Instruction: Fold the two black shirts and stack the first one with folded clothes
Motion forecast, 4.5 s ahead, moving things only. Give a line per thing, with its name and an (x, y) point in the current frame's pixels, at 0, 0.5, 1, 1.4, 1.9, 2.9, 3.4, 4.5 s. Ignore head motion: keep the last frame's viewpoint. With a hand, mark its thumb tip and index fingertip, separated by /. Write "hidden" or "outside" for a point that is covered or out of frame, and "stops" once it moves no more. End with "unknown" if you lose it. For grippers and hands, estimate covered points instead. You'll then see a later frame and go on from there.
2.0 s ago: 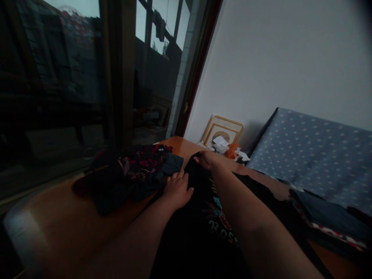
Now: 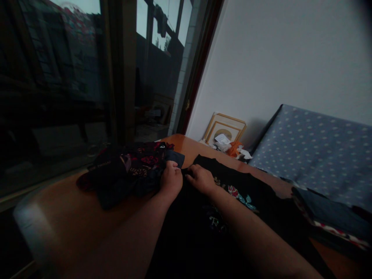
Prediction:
black shirt with rose print: (216, 232) (217, 233) (215, 233) (216, 233) (216, 232) (214, 232) (214, 233) (232, 259)
left hand: (176, 170)/(177, 166) (179, 174)/(182, 170) (185, 183)/(188, 181) (183, 181)/(186, 180) (189, 179)/(189, 177) (189, 184)/(187, 182) (188, 184)/(187, 181) (189, 183)/(187, 177)
right hand: (188, 176)/(189, 172) (205, 164)/(205, 169) (205, 163)/(206, 165) (205, 157)/(205, 158) (210, 163)/(209, 163) (197, 164)/(200, 160) (199, 168)/(204, 164) outside

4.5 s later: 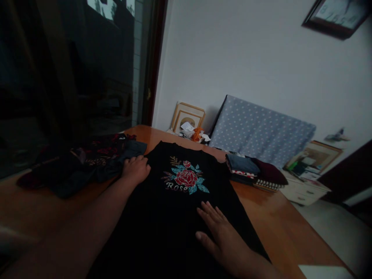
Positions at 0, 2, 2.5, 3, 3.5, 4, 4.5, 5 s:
black shirt with rose print: (179, 203) (180, 213) (181, 208) (192, 196) (192, 187) (195, 197) (195, 190) (193, 197)
left hand: (149, 166)/(148, 162) (89, 210)/(76, 212) (181, 177)/(176, 177) (221, 166)/(220, 165) (224, 170)/(225, 169) (217, 168)/(217, 167) (224, 165)/(223, 164) (211, 160)/(209, 156)
right hand: (200, 238)/(198, 211) (200, 268)/(197, 231) (219, 224)/(213, 212) (228, 204)/(224, 196) (232, 205)/(226, 201) stops

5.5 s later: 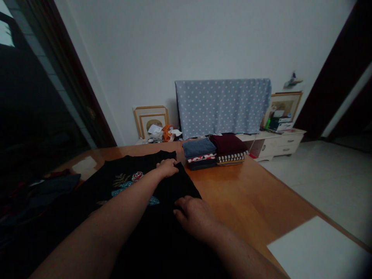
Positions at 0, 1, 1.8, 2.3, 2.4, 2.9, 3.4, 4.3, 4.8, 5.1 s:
black shirt with rose print: (133, 221) (130, 218) (130, 220) (134, 214) (135, 214) (133, 215) (137, 212) (131, 216) (131, 215) (132, 213)
left hand: (177, 171)/(177, 166) (180, 170)/(181, 166) (170, 157)/(172, 160) (172, 155)/(170, 158) (170, 153)/(168, 155) (167, 155)/(164, 156) (173, 157)/(172, 154) (186, 171)/(185, 173) (182, 170)/(183, 171) (165, 154)/(168, 153)

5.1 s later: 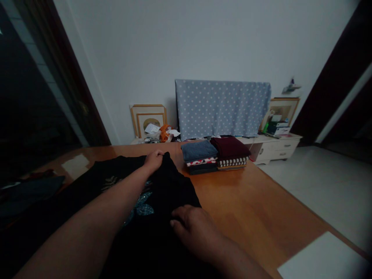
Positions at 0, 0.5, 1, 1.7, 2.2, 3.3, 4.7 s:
black shirt with rose print: (122, 225) (125, 222) (119, 224) (105, 245) outside outside outside
left hand: (162, 156)/(165, 155) (172, 159)/(168, 156) (187, 178)/(178, 167) (153, 198)/(151, 187) outside outside outside
right hand: (174, 223)/(171, 217) (174, 224)/(171, 218) (174, 226)/(171, 219) (173, 237)/(173, 226) (179, 227)/(175, 220) (173, 232)/(179, 223) outside

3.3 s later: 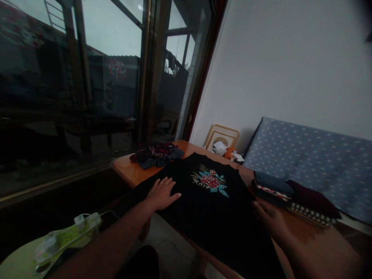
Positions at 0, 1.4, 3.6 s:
left hand: (181, 194)/(176, 183) (181, 192)/(176, 179) (153, 175)/(148, 176)
right hand: (257, 203)/(254, 206) outside outside

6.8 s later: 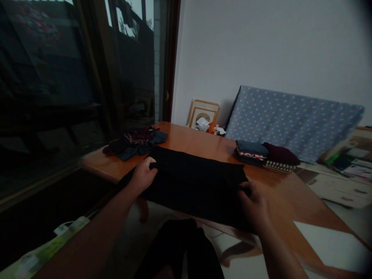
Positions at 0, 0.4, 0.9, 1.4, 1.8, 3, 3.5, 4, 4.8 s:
black shirt with rose print: (195, 184) (195, 186) (195, 187) (194, 187) (193, 184) (207, 186) (207, 189) (202, 186) (193, 183)
left hand: (156, 169)/(156, 167) (149, 186)/(153, 180) (152, 187)/(156, 187) (151, 183)/(152, 185) (150, 176)/(150, 176) (163, 159)/(162, 160) (171, 150)/(169, 152) (168, 154)/(168, 153) (166, 153)/(166, 155)
right hand: (241, 191)/(241, 187) (239, 214)/(235, 202) (236, 211)/(229, 204) (248, 212)/(241, 205) (248, 204)/(246, 206) (273, 194)/(275, 200) (265, 177)/(266, 183) (250, 166)/(250, 170) (169, 155)/(173, 153)

